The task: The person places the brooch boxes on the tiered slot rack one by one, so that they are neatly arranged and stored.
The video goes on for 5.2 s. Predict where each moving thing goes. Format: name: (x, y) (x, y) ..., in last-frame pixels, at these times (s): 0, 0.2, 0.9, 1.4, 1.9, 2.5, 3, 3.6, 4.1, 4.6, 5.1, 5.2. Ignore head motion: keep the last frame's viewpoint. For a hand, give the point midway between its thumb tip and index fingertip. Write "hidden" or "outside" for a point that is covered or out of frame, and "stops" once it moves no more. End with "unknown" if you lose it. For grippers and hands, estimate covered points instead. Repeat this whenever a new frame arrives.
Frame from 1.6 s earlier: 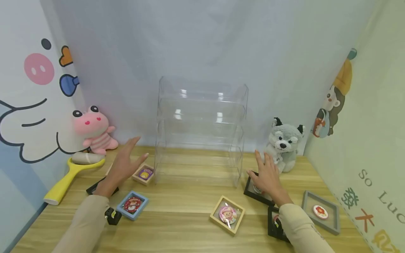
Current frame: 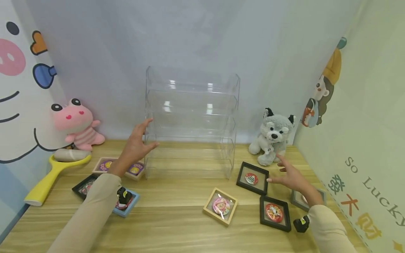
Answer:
black brooch box with Christmas tree badge: (252, 179) (252, 179) (252, 179) (252, 178) (255, 175) (256, 174) (256, 175) (257, 172) (257, 163) (259, 151) (252, 134) (250, 130)
right hand: (264, 164) (261, 168) (254, 174) (254, 174) (256, 172) (257, 171) (259, 171) (260, 166) (261, 157) (262, 144) (256, 127) (255, 124)

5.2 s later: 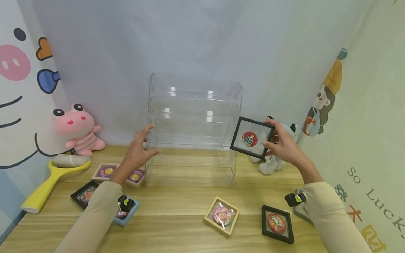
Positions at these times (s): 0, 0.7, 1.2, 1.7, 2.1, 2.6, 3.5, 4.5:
black brooch box with Christmas tree badge: (252, 138) (233, 117) (216, 109) (207, 102) (204, 100) (196, 100) (177, 104) (177, 102)
right hand: (257, 132) (238, 111) (222, 104) (213, 95) (209, 93) (200, 94) (185, 98) (207, 102)

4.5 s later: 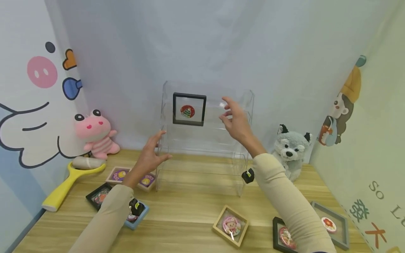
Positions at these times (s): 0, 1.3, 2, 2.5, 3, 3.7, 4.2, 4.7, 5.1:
gray brooch box with red flower badge: (329, 224) (329, 224) (329, 224) (324, 214) (316, 210) (314, 209) (317, 206) (312, 206) (310, 197)
right hand: (217, 108) (292, 168) (319, 198) (322, 206) (320, 211) (322, 215) (325, 213) (323, 210) (320, 201)

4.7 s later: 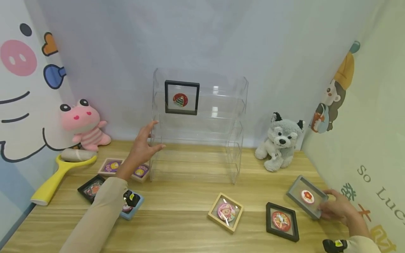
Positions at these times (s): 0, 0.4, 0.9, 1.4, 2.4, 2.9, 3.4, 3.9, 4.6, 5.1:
gray brooch box with red flower badge: (308, 197) (307, 188) (302, 172) (292, 148) (249, 97) (232, 88) (225, 89) (222, 95) (221, 103) (221, 103)
right hand: (312, 195) (310, 187) (302, 168) (294, 142) (255, 93) (238, 83) (231, 83) (228, 89) (229, 95) (231, 94)

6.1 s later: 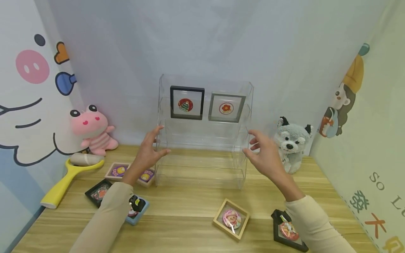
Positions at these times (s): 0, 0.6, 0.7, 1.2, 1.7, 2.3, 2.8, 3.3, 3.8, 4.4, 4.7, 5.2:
yellow brooch box with pink badge: (231, 219) (231, 219) (231, 219) (231, 219) (231, 219) (229, 216) (228, 217) (227, 214) (227, 212) (225, 206) (223, 187) (216, 153)
right hand: (240, 139) (233, 189) (232, 195) (229, 209) (228, 211) (227, 209) (226, 212) (225, 210) (226, 207) (227, 198) (226, 181) (219, 148)

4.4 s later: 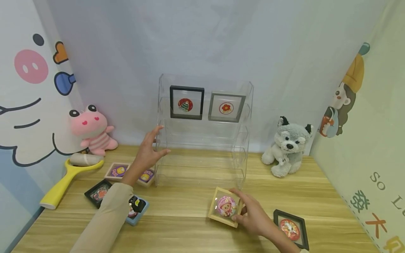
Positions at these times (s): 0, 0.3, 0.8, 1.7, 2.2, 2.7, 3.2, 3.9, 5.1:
yellow brooch box with pink badge: (225, 207) (223, 188) (216, 153) (197, 125) (187, 125) (185, 129) stops
right hand: (227, 198) (226, 181) (219, 148) (200, 122) (191, 121) (190, 124) (190, 125) (202, 127) (255, 181)

